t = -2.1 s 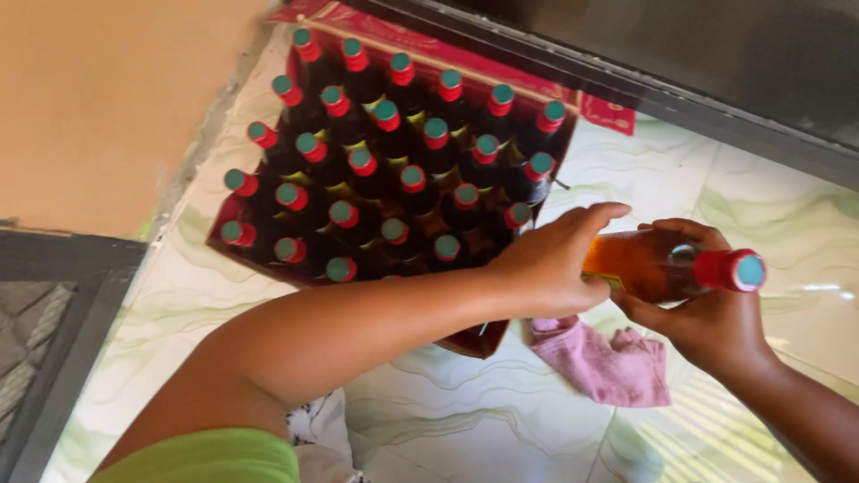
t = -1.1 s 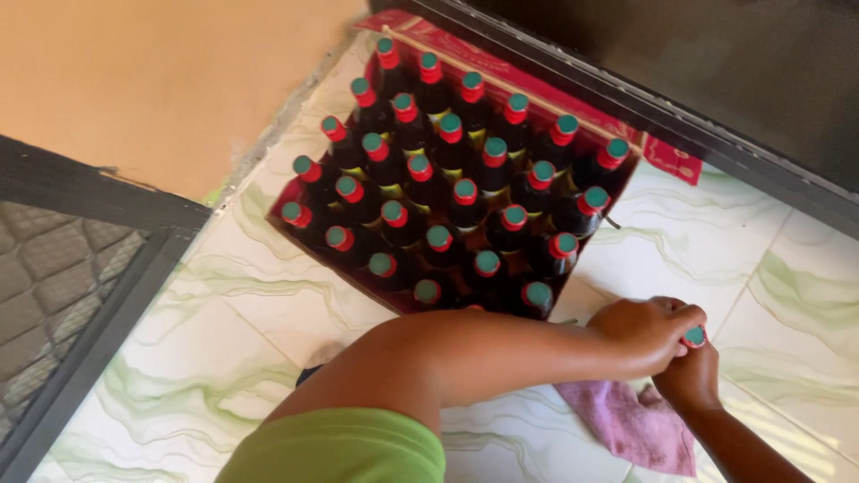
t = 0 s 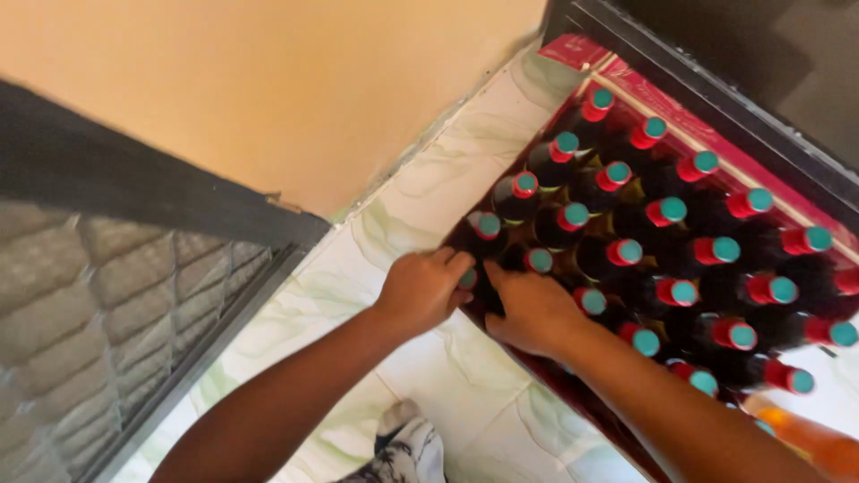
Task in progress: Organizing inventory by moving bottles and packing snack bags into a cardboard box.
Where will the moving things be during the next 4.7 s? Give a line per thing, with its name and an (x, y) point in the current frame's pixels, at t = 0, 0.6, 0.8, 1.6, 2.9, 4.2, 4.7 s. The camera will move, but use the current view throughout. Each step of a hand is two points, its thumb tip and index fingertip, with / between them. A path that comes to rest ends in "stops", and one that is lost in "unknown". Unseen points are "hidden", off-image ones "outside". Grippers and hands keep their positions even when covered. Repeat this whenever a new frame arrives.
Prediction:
dark liquor bottle with red neck and teal cap: (470, 279) (466, 283) (468, 283) (477, 266) (462, 268) (454, 269) (451, 261)
left hand: (466, 302)/(464, 270) (453, 288)/(470, 260) (433, 257)/(452, 218) (441, 269)/(446, 227) (431, 271)/(441, 229) (477, 235)/(495, 205) (441, 284)/(460, 232)
right hand: (488, 319)/(488, 266) (465, 307)/(476, 252) (474, 298)/(483, 251) (464, 279)/(470, 243) (445, 273)/(452, 248) (441, 275)/(445, 252) (445, 281)/(463, 246)

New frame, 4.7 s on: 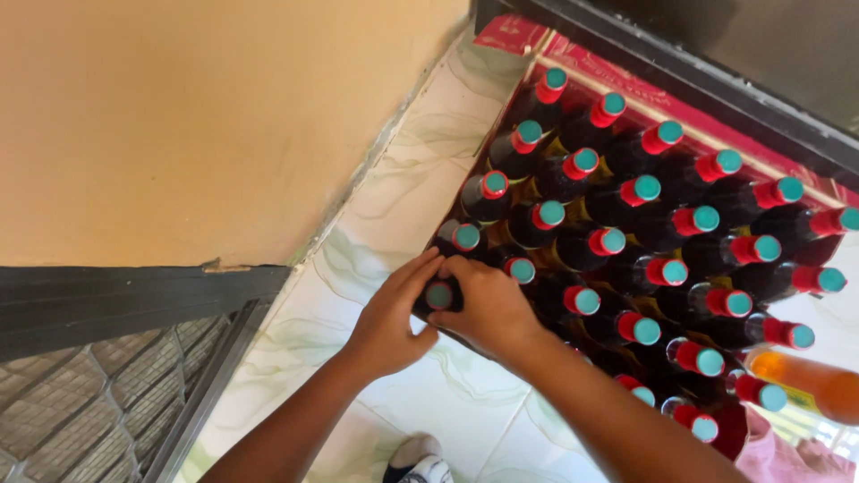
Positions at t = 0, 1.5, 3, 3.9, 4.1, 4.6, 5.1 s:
dark liquor bottle with red neck and teal cap: (438, 295) hidden (459, 310) stops
left hand: (432, 324)/(440, 261) (492, 334)/(514, 276) (512, 350)/(516, 347) (642, 433)/(652, 397) (624, 411)/(629, 395) (602, 398)/(608, 392) (685, 473)/(704, 433)
right hand: (435, 319)/(447, 274) (491, 344)/(496, 321) (567, 390)/(570, 375) (653, 457)/(673, 405) (669, 429)/(666, 403) (654, 434)/(650, 414) outside

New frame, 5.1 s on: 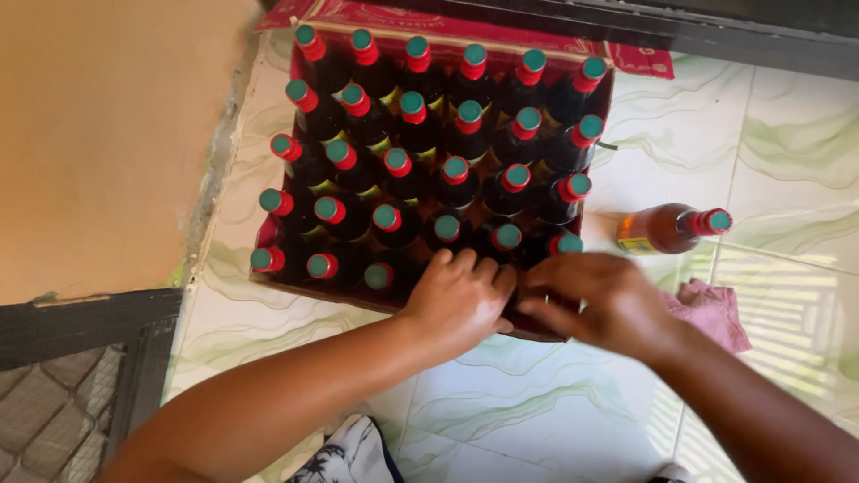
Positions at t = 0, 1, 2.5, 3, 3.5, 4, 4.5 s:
amber liquor bottle with red neck and teal cap: (667, 228) (662, 228) (564, 314) (568, 315) (560, 318) (554, 331) (507, 318)
left hand: (498, 318)/(499, 280) (490, 301)/(491, 293) (543, 329)/(559, 294) (540, 320)/(544, 293) (459, 328)/(472, 318) (449, 338)/(446, 329) (249, 167)/(246, 164)
right hand: (528, 311)/(534, 285) (627, 247)/(675, 216) (533, 332)/(552, 273) (535, 333)/(550, 267) (540, 336)/(547, 288) (540, 343)/(541, 299) (629, 260)/(619, 216)

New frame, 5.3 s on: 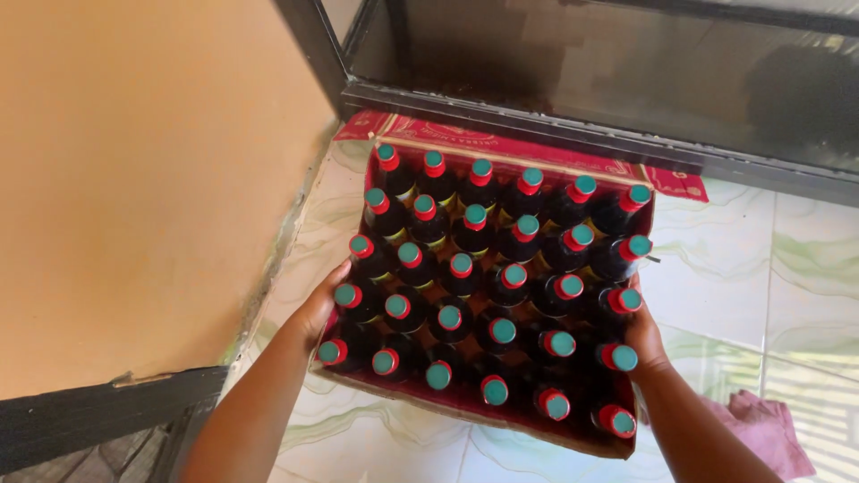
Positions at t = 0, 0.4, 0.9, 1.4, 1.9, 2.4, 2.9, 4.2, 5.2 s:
red Ginebra cardboard box of bottles: (486, 288) (479, 303) (466, 322) (482, 324) (485, 322) (480, 324) (467, 323) stops
left hand: (351, 259)/(385, 262) (351, 283)/(367, 264) (330, 319)/(347, 295) (324, 224)/(339, 235) (378, 188)/(378, 187) (368, 200)/(374, 196) (354, 228)/(364, 226) (346, 208)/(352, 210) (391, 220)/(388, 204)
right hand: (634, 283)/(607, 268) (630, 299)/(607, 282) (619, 339)/(604, 316) (720, 239)/(690, 245) (654, 238)/(635, 235) (654, 254)/(632, 264) (640, 283)/(622, 283) (628, 269)/(620, 267) (601, 267)/(590, 228)

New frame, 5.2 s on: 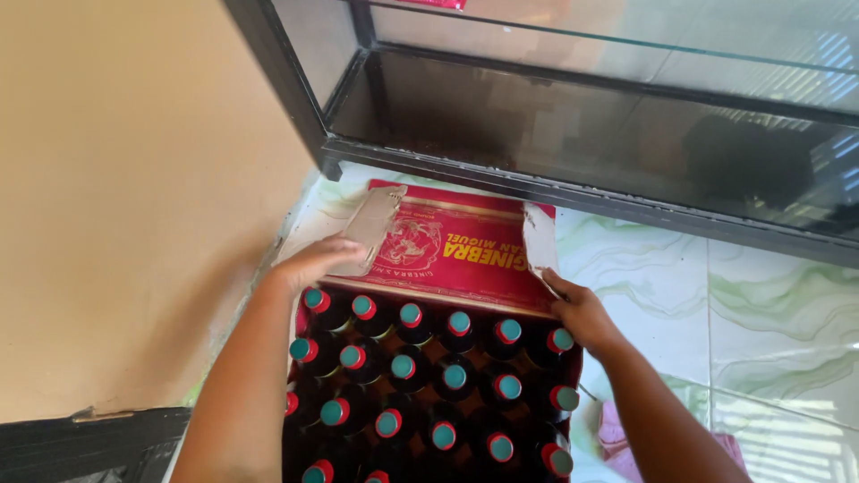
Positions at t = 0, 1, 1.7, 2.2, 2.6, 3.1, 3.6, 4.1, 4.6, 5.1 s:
red Ginebra cardboard box of bottles: (436, 356) (445, 346) (457, 330) (458, 328) (451, 332) (463, 334) (455, 335) stops
left hand: (364, 259)/(363, 244) (363, 271)/(337, 237) (369, 272)/(350, 228) (369, 274)/(347, 225) (365, 280)/(345, 228) (369, 263)/(350, 233) (427, 197)/(432, 171) (430, 218)/(448, 195) (431, 214)/(438, 214) (419, 204)/(421, 210)
right hand: (555, 308)/(546, 272) (541, 238)/(576, 236) (541, 225)/(550, 222) (540, 239)/(542, 219) (524, 264)/(496, 247) (527, 269)/(506, 257) (528, 276)/(500, 271) (525, 277)/(498, 271) (531, 275)/(501, 264) (534, 258)/(508, 246)

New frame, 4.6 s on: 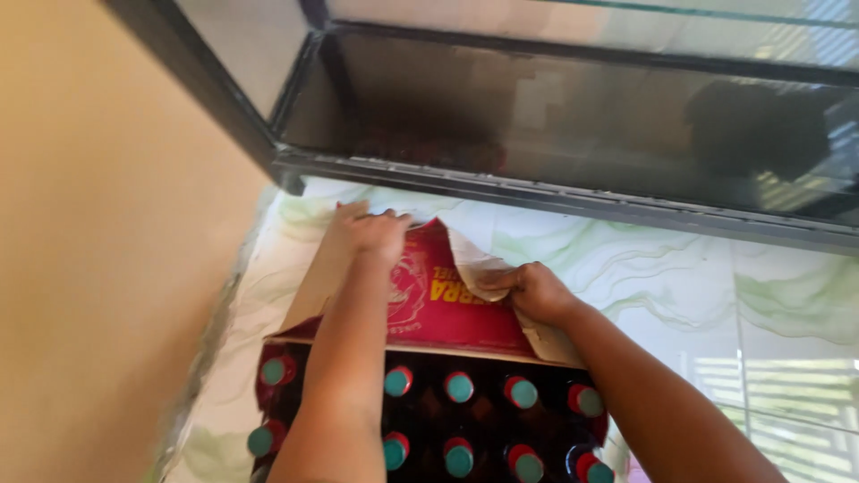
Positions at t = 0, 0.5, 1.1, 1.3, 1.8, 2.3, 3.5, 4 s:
red Ginebra cardboard box of bottles: (436, 362) (438, 366) (446, 356) (468, 362) (423, 440) outside (427, 422) outside
left hand: (402, 223)/(410, 221) (385, 213)/(390, 219) (382, 214)/(387, 223) (376, 194)/(381, 195) (263, 190)/(281, 149) (142, 345)/(126, 284) (271, 293)/(208, 262) (185, 380)/(170, 355)
right hand: (520, 293)/(483, 281) (522, 277)/(490, 265) (535, 274)/(499, 267) (543, 274)/(502, 260) (626, 339)/(564, 326) (641, 392)/(699, 318) (620, 330)/(601, 263) (679, 434)/(661, 393)

